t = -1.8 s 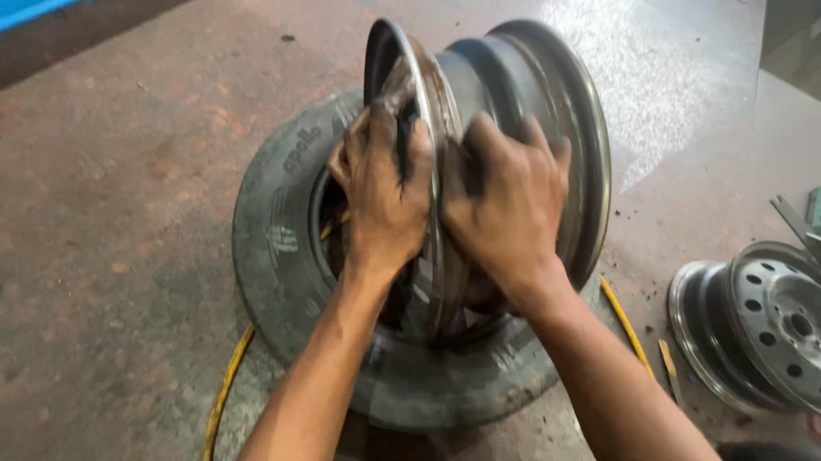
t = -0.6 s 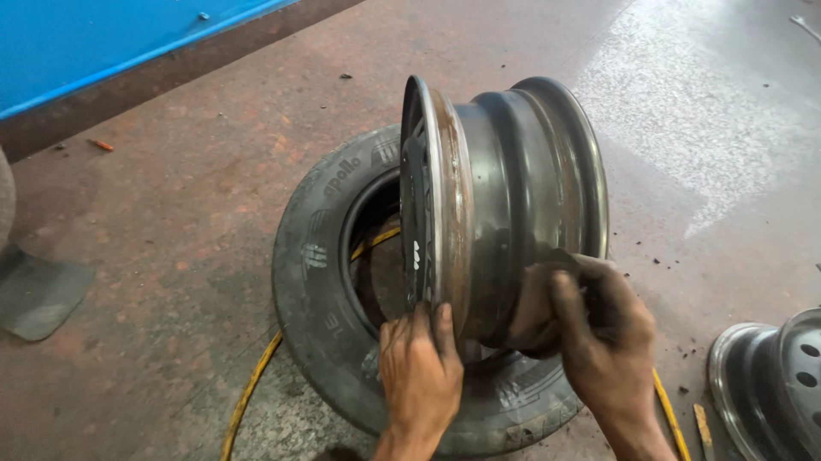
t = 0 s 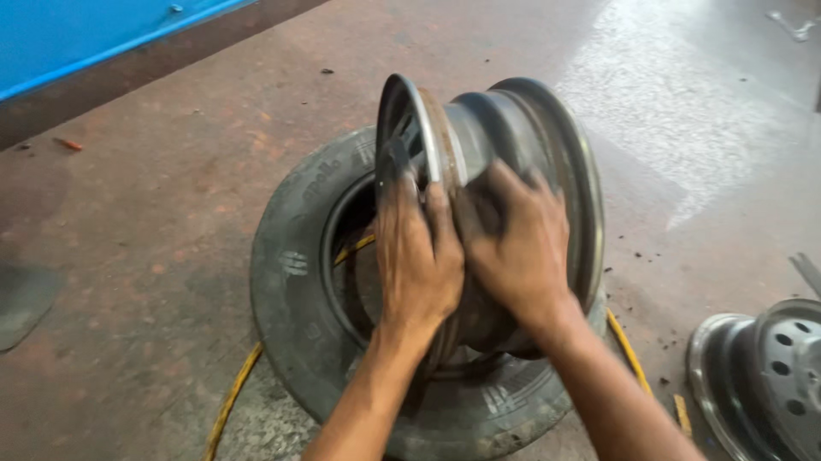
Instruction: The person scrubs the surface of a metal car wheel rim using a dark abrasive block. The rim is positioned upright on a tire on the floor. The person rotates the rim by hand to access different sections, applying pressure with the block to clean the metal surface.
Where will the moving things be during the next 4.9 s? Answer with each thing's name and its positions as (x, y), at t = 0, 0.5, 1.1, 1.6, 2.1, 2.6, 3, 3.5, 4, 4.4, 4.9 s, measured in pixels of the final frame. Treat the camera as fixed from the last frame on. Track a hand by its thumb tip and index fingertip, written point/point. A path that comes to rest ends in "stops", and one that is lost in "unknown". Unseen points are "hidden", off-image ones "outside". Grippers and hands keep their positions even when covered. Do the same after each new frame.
dark steel wheel rim with rusty edge: (488, 215) (479, 223) (478, 221) (476, 206) (469, 219) (469, 209) (470, 209) (463, 205) (464, 210) (461, 203) (466, 213)
dark abrasive block: (485, 209) (470, 208) (466, 201) (469, 212) (462, 173) (472, 218) (463, 153) (467, 205) (468, 207) (470, 229) (457, 165)
left hand: (439, 178)/(408, 143) (418, 148)/(406, 106) (413, 141)/(405, 106) (414, 143)/(408, 104) (411, 143)/(405, 102) (409, 138)/(404, 98) (417, 140)/(413, 102) (409, 138)/(402, 97) (416, 133)/(409, 90) (413, 130)/(403, 87) (409, 132)/(404, 95)
right hand: (460, 194)/(475, 196) (446, 190)/(460, 195) (444, 186)/(462, 186) (446, 203)/(455, 202) (436, 174)/(447, 179) (435, 199)/(440, 195) (439, 164)/(449, 165) (439, 195)/(450, 192) (438, 182)/(449, 175) (444, 210)/(451, 201) (430, 156)/(438, 156)

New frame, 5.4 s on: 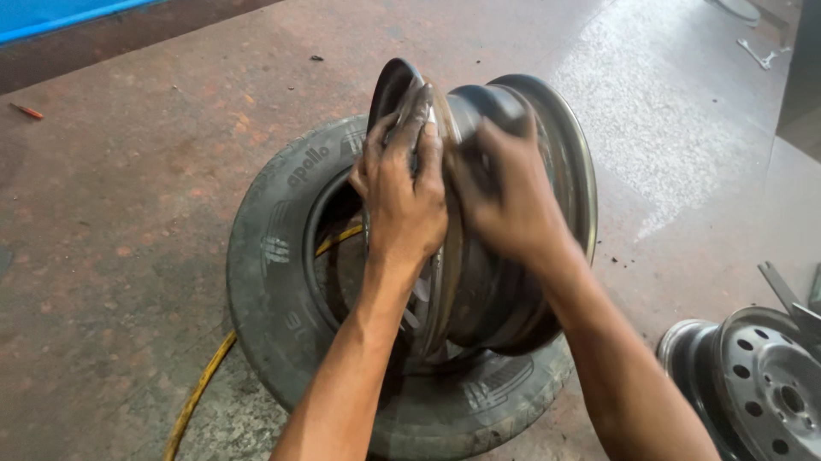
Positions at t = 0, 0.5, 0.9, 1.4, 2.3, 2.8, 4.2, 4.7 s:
dark steel wheel rim with rusty edge: (480, 211) (483, 211) (481, 215) (486, 210) (486, 210) (483, 209) (493, 228) (494, 222)
dark abrasive block: (478, 169) (491, 237) (489, 177) (482, 148) (481, 146) (488, 228) (586, 230) (507, 201)
left hand: (434, 137)/(428, 102) (433, 139)/(431, 102) (436, 134)/(430, 97) (440, 140)/(436, 111) (440, 133)/(434, 96) (437, 133)/(431, 94) (454, 344)/(442, 342) (472, 246)/(455, 273)
right hand: (458, 175)/(461, 171) (463, 227)/(460, 215) (460, 169)/(457, 165) (468, 158)/(475, 149) (463, 156)/(472, 150) (465, 200)/(461, 197) (601, 205)/(585, 206) (480, 191)/(479, 183)

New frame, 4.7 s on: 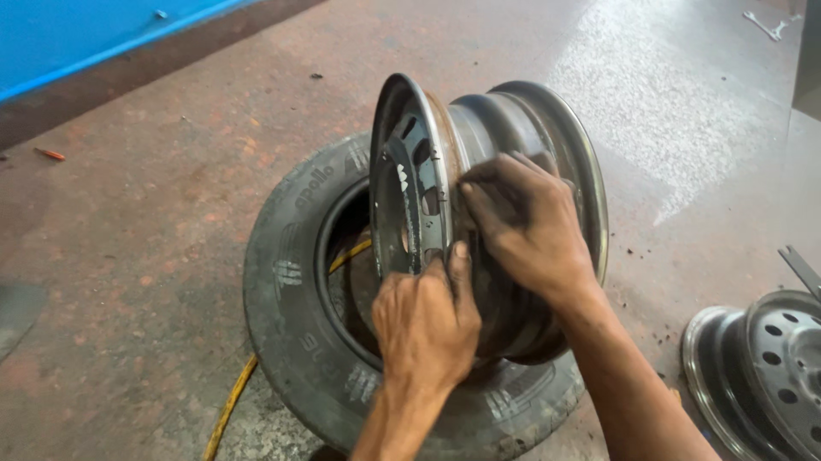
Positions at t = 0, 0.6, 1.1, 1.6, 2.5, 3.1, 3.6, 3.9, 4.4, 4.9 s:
dark steel wheel rim with rusty edge: (485, 220) (473, 207) (470, 207) (467, 203) (467, 205) (463, 198) (464, 202) (463, 210) (467, 202) (471, 203)
dark abrasive block: (495, 199) (471, 180) (462, 138) (469, 175) (467, 221) (471, 232) (465, 133) (468, 169) (474, 219) (471, 165)
left hand: (462, 247)/(450, 273) (418, 142)/(407, 111) (419, 144)/(408, 115) (418, 141)/(406, 113) (414, 141)/(405, 112) (416, 135)/(406, 108) (423, 139)/(412, 114) (419, 138)/(408, 112) (419, 137)/(410, 108) (423, 144)/(413, 120)
right hand: (467, 191)/(467, 182) (448, 177)/(461, 183) (444, 139)/(455, 138) (443, 157)/(456, 152) (439, 198)/(452, 203) (446, 194)/(457, 202) (446, 145)/(456, 144) (442, 156)/(453, 160) (452, 190)/(460, 189) (452, 168)/(466, 160)

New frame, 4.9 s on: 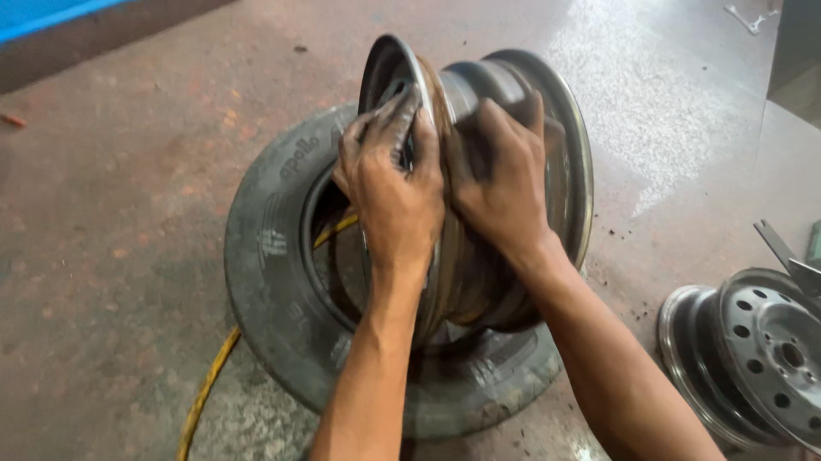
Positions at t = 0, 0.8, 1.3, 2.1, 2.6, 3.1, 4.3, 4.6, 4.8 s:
dark steel wheel rim with rusty edge: (473, 188) (483, 187) (481, 193) (482, 205) (486, 167) (491, 213) (480, 202) stops
dark abrasive block: (475, 150) (478, 174) (474, 144) (528, 261) (515, 166) (489, 168) (474, 136) (479, 153) (453, 85)
left hand: (428, 127)/(417, 102) (439, 123)/(425, 101) (434, 126)/(424, 104) (434, 164)/(417, 152) (438, 260)/(424, 265) (445, 166)/(421, 130) (429, 117)/(411, 83) stops
right hand: (455, 153)/(469, 145) (462, 161)/(474, 162) (446, 124)/(455, 124) (516, 249)/(516, 240) (503, 154)/(504, 143) (459, 161)/(465, 156) (453, 129)/(454, 120) (450, 130)/(451, 126) (437, 102)/(442, 101)

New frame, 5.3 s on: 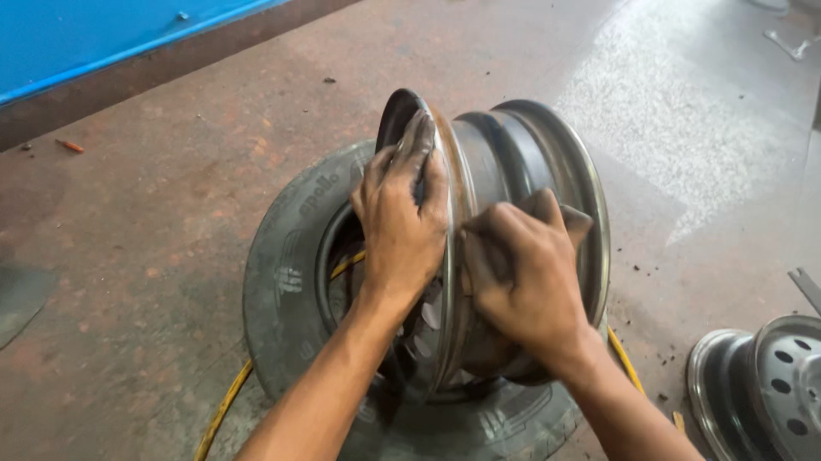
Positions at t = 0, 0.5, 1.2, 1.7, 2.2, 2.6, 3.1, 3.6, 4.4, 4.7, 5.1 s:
dark steel wheel rim with rusty edge: (490, 241) (491, 242) (485, 242) (484, 230) (495, 257) (493, 243) (493, 243) (495, 244) (492, 252) (494, 247) (500, 233)
dark abrasive block: (494, 256) (483, 185) (491, 235) (490, 286) (489, 200) (490, 219) (475, 119) (495, 202) (497, 313) (634, 349) (540, 290)
left hand: (442, 165)/(428, 119) (442, 167)/(427, 129) (441, 156)/(427, 119) (436, 158)/(425, 122) (445, 168)/(433, 140) (447, 164)/(431, 124) (452, 168)/(438, 131) (450, 161)/(439, 121) (465, 217)/(430, 163) (458, 371)/(436, 362) (473, 269)/(462, 319)
right hand: (472, 238)/(477, 238) (464, 177)/(472, 181) (468, 214)/(473, 219) (467, 258)/(478, 254) (467, 181)/(470, 170) (471, 186)/(471, 177) (454, 128)/(459, 128) (473, 196)/(477, 190) (476, 290)/(490, 265) (608, 324)/(602, 314) (525, 269)/(526, 256)

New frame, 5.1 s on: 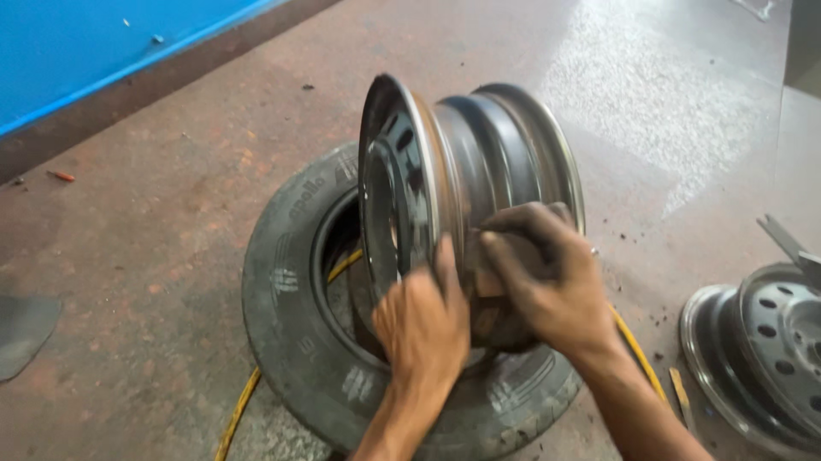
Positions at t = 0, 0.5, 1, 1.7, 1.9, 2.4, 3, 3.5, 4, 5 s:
dark steel wheel rim with rusty edge: (470, 215) (470, 232) (467, 227) (466, 224) (467, 225) (463, 220) (459, 224) (456, 220) (454, 226) (454, 218)
dark abrasive block: (507, 262) (470, 194) (445, 122) (453, 176) (435, 132) (447, 169) hidden hidden (484, 245) (465, 225)
left hand: (446, 251)/(443, 299) (426, 189)/(402, 143) (421, 188)/(409, 150) (428, 180)/(413, 143) (427, 182)/(410, 144) (426, 181)/(409, 142) (418, 175)/(406, 139) (418, 170)/(402, 134) (416, 175)/(402, 136) (417, 177)/(404, 140)
right hand: (490, 243)/(492, 232) (444, 187)/(447, 178) (426, 130)/(432, 123) (455, 202)/(435, 158) (449, 162)/(433, 135) (463, 213)/(451, 179) (462, 229)/(448, 189) (466, 255)/(457, 227) (498, 271)/(473, 241) (430, 205)/(436, 183)

